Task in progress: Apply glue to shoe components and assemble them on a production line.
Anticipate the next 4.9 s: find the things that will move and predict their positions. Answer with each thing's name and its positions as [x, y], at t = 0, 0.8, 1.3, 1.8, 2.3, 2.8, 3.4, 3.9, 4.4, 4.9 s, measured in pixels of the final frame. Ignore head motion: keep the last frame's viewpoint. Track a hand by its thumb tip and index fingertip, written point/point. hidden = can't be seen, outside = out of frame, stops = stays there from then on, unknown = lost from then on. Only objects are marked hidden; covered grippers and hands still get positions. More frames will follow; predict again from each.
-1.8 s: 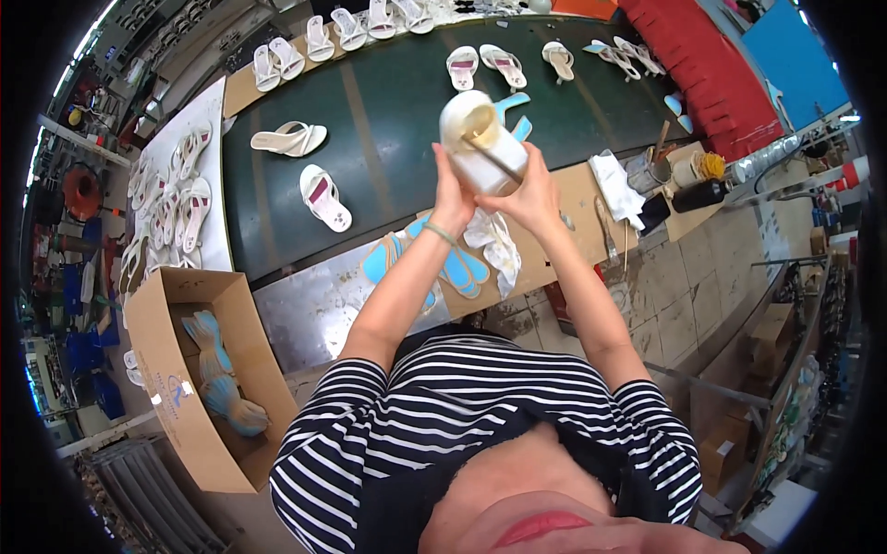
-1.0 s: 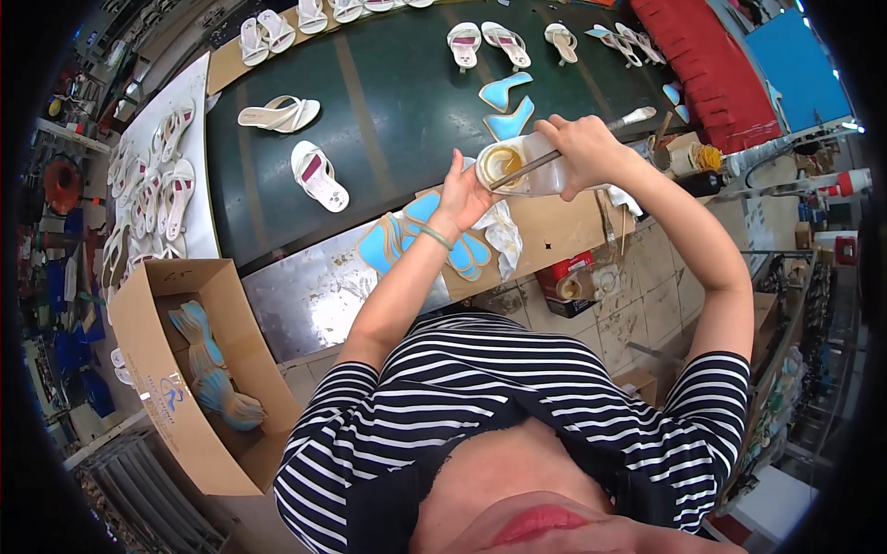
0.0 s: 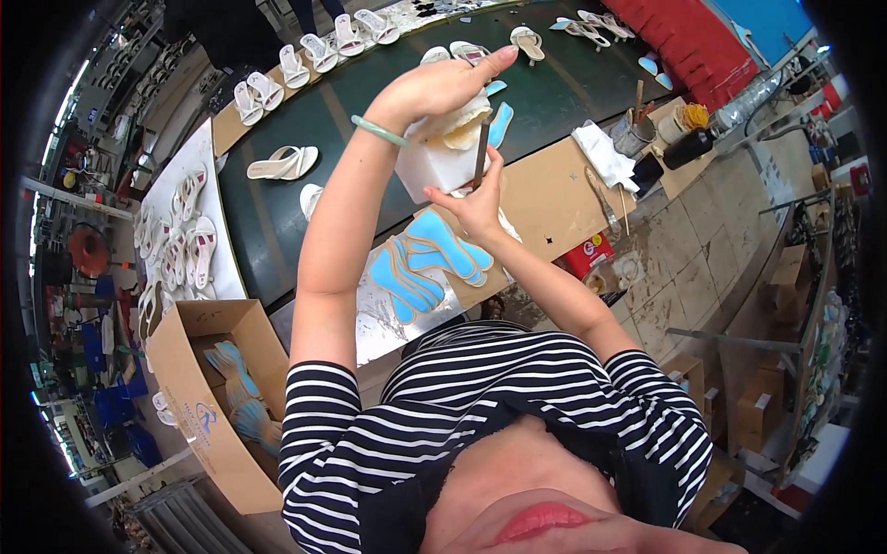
white plastic glue dispenser: [443, 150] [522, 134] [537, 124] [474, 122] [495, 155] [433, 162] [413, 183] [431, 147] [402, 177] [439, 166]
long-handled glue brush: [481, 159] [547, 96] [566, 116] [503, 125] [529, 151] [454, 164] [431, 190] [447, 143] [424, 186] [456, 165]
left hand: [512, 57]/[469, 104] [438, 104]/[482, 119] [488, 141]/[507, 139] [445, 147]/[459, 148] [457, 177]/[468, 178] [419, 193]/[429, 188] [404, 207]/[414, 203] [411, 187]/[422, 184] [397, 207]/[409, 205] [419, 205]/[430, 201]
right hand: [426, 192]/[479, 145] [538, 150]/[549, 102] [529, 161]/[563, 115] [480, 170]/[520, 117] [483, 189]/[514, 136] [444, 204]/[474, 145] [426, 221]/[449, 154] [430, 192]/[457, 134] [419, 211]/[446, 149] [434, 204]/[454, 142]

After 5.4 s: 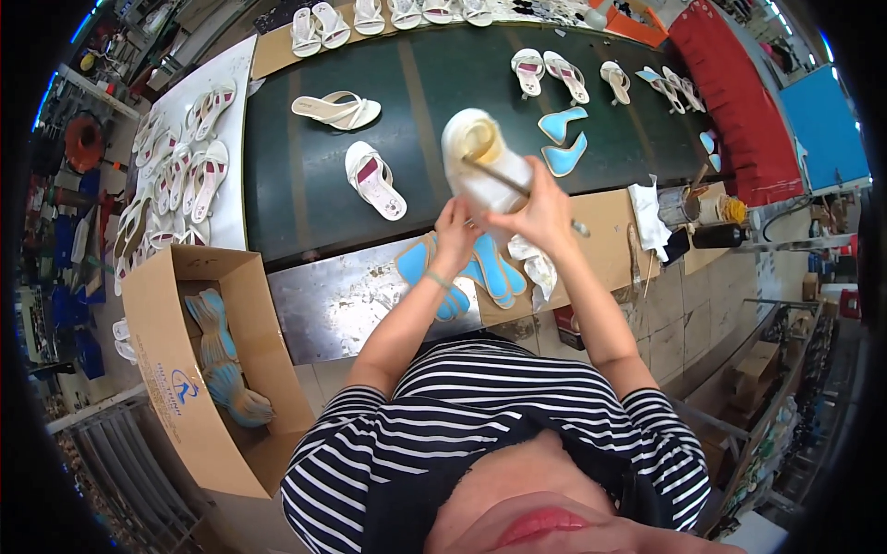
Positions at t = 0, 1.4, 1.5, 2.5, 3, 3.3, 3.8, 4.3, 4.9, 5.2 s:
white plastic glue dispenser: [484, 166] [520, 155] [529, 151] [587, 203] [561, 190] [548, 143] [499, 85] [475, 105] [572, 158] [588, 163]
long-handled glue brush: [517, 187] [554, 162] [567, 154] [613, 202] [601, 228] [591, 205] [573, 135] [550, 113] [639, 220] [615, 247]
left hand: [466, 203]/[477, 203] [489, 214]/[499, 217] [494, 208]/[503, 212] [487, 219]/[484, 205] [530, 152]/[533, 164] [525, 94]/[511, 113] [482, 28]/[442, 62] [449, 82]/[449, 103] [567, 153]/[586, 145] [565, 104]/[562, 114]
right hand: [496, 217]/[538, 162] [532, 221]/[582, 163] [537, 218]/[585, 162] [598, 245]/[619, 188] [565, 247]/[611, 178] [543, 208]/[607, 141] [499, 150]/[559, 81] [514, 157]/[526, 118] [596, 229]/[643, 158] [569, 218]/[645, 171]

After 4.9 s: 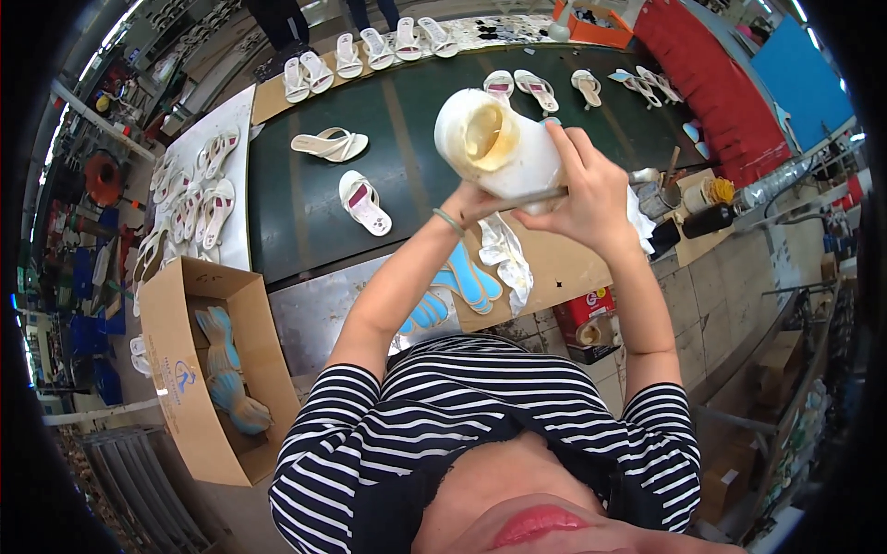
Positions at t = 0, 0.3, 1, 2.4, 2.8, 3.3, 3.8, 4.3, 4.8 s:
white plastic glue dispenser: [502, 150] [514, 150] [468, 150] [552, 220] [567, 218] stops
long-handled glue brush: [565, 190] [547, 221] [510, 142] [582, 215] [584, 220] [565, 384] [572, 346] [593, 311] [618, 263]
left hand: [500, 146]/[525, 139] [482, 101]/[490, 113] [419, 170]/[445, 168] [445, 303]/[443, 312] [439, 360]/[436, 352] [400, 380]/[396, 374] [379, 357]/[373, 359] [374, 401]/[370, 401] [330, 316]/[326, 308]
right hand: [525, 207]/[555, 129] [497, 201]/[561, 141] [479, 199]/[509, 137] [586, 241]/[570, 191] [576, 227]/[557, 203] [561, 402]/[552, 398] [561, 369]/[563, 373] [560, 422]/[556, 416] [613, 262]/[610, 262]

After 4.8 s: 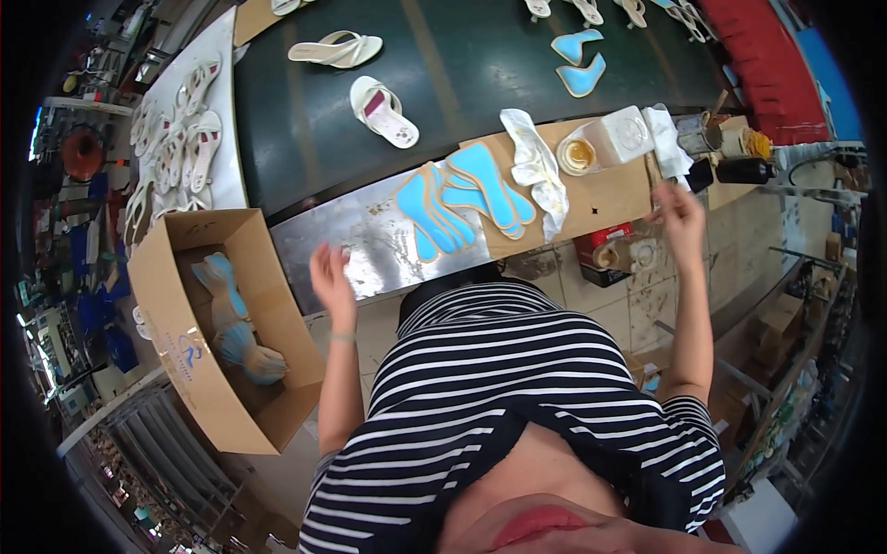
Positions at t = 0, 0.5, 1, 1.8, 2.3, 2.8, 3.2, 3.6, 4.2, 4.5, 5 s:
long-handled glue brush: [663, 198] [628, 172] [631, 153] [658, 174] [632, 161] [627, 176] [623, 186] [629, 190] [544, 197] [527, 212] [509, 220]
white strappy sandal with magenta patch: [383, 112] [379, 111] [337, 134] [340, 186] [373, 184] [375, 177] [381, 175] [404, 163] [432, 157] [427, 158] [424, 157]
left hand: [337, 254]/[331, 244] [353, 117]/[372, 114] [304, 143]/[336, 125] [300, 193]/[333, 172] [329, 184]/[360, 166] [327, 179]/[362, 159] [332, 177]/[369, 155] [353, 158]/[399, 140] [376, 145]/[434, 127] [368, 150]/[423, 125] [368, 154]/[418, 126]
right hand: [658, 197]/[653, 196] [614, 150]/[604, 155] [607, 145]/[602, 145] [630, 152]/[624, 151] [605, 149]/[601, 149] [603, 160]/[598, 158] [619, 172]/[608, 170] [637, 184]/[624, 173] [497, 176]/[491, 164] [485, 180]/[474, 164] [462, 178]/[451, 161]

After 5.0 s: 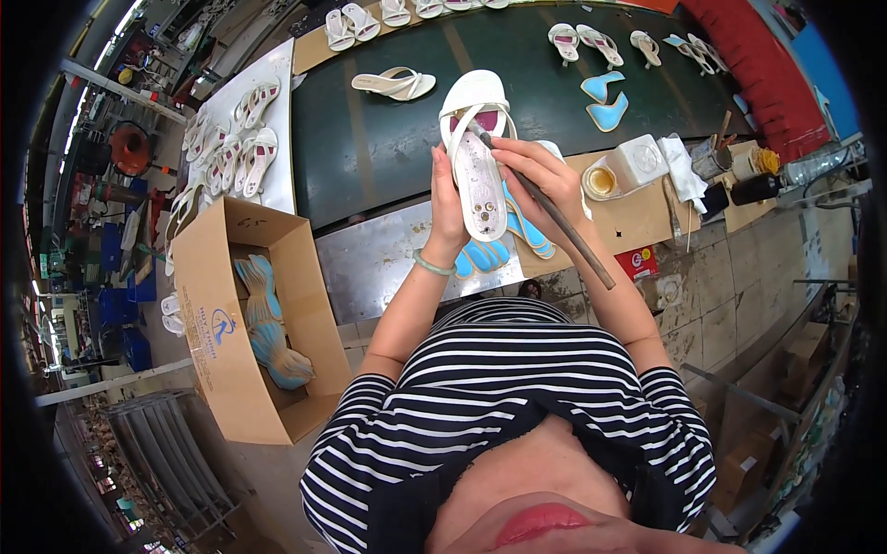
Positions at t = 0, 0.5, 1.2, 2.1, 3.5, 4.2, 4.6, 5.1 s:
long-handled glue brush: [545, 204] [552, 205] [545, 201] [532, 204] [530, 213] [527, 185] [532, 186] [539, 177]
white strappy sandal with magenta patch: [478, 154] [471, 149] [465, 148] [458, 149] [454, 143] [454, 147] [459, 147] [463, 150]
left hand: [433, 148]/[472, 134] [428, 149]/[466, 131] [425, 160]/[447, 130] [418, 155]/[453, 132] [414, 159]/[440, 130] [410, 158]/[443, 130] [411, 157]/[450, 130] [409, 158]/[452, 130]
right hand: [508, 170]/[500, 152] [520, 162]/[515, 145] [506, 156]/[506, 143] [495, 154]/[488, 138] [493, 160]/[492, 143] [487, 152]/[486, 137] stops

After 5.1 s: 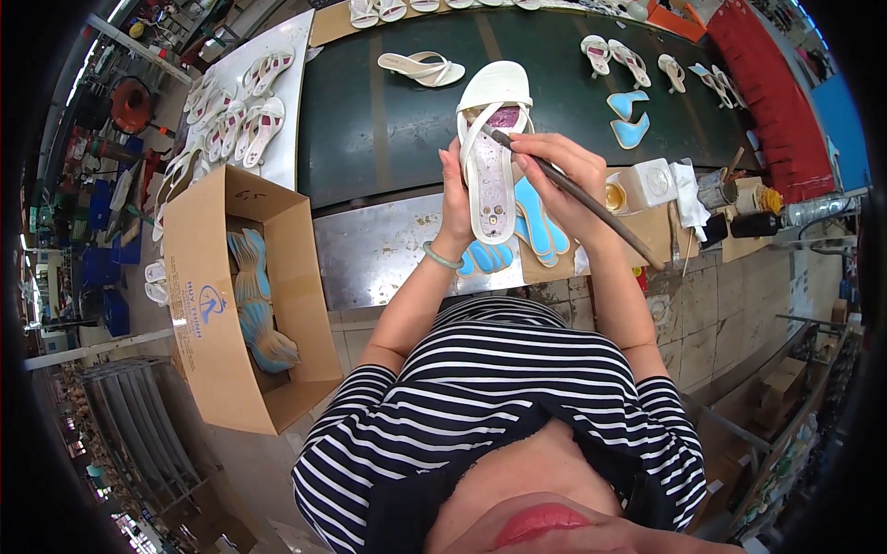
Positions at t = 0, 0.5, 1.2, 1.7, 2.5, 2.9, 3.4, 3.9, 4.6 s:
long-handled glue brush: [572, 191] [601, 189] [610, 240] [654, 202] [680, 227] [661, 224] [647, 211] [624, 230] [607, 219]
white strappy sandal with magenta patch: [493, 150] [497, 156] [478, 149] [452, 167] [476, 167] [530, 160] [537, 163] [529, 162] [522, 171]
left hand: [437, 150]/[483, 128] [440, 155]/[482, 130] [429, 150]/[467, 129] [410, 162]/[447, 154] [424, 160]/[468, 155] [465, 145]/[510, 131] [471, 143]/[520, 127] [459, 138]/[516, 126] [457, 134]/[517, 140]
right hand: [523, 158]/[519, 145] [537, 166]/[536, 159] [557, 222]/[553, 218] [631, 194]/[630, 196] [661, 209]/[653, 207] [671, 215]/[655, 209] [617, 197]/[607, 192] [594, 219]/[588, 212] [567, 230]/[560, 222]

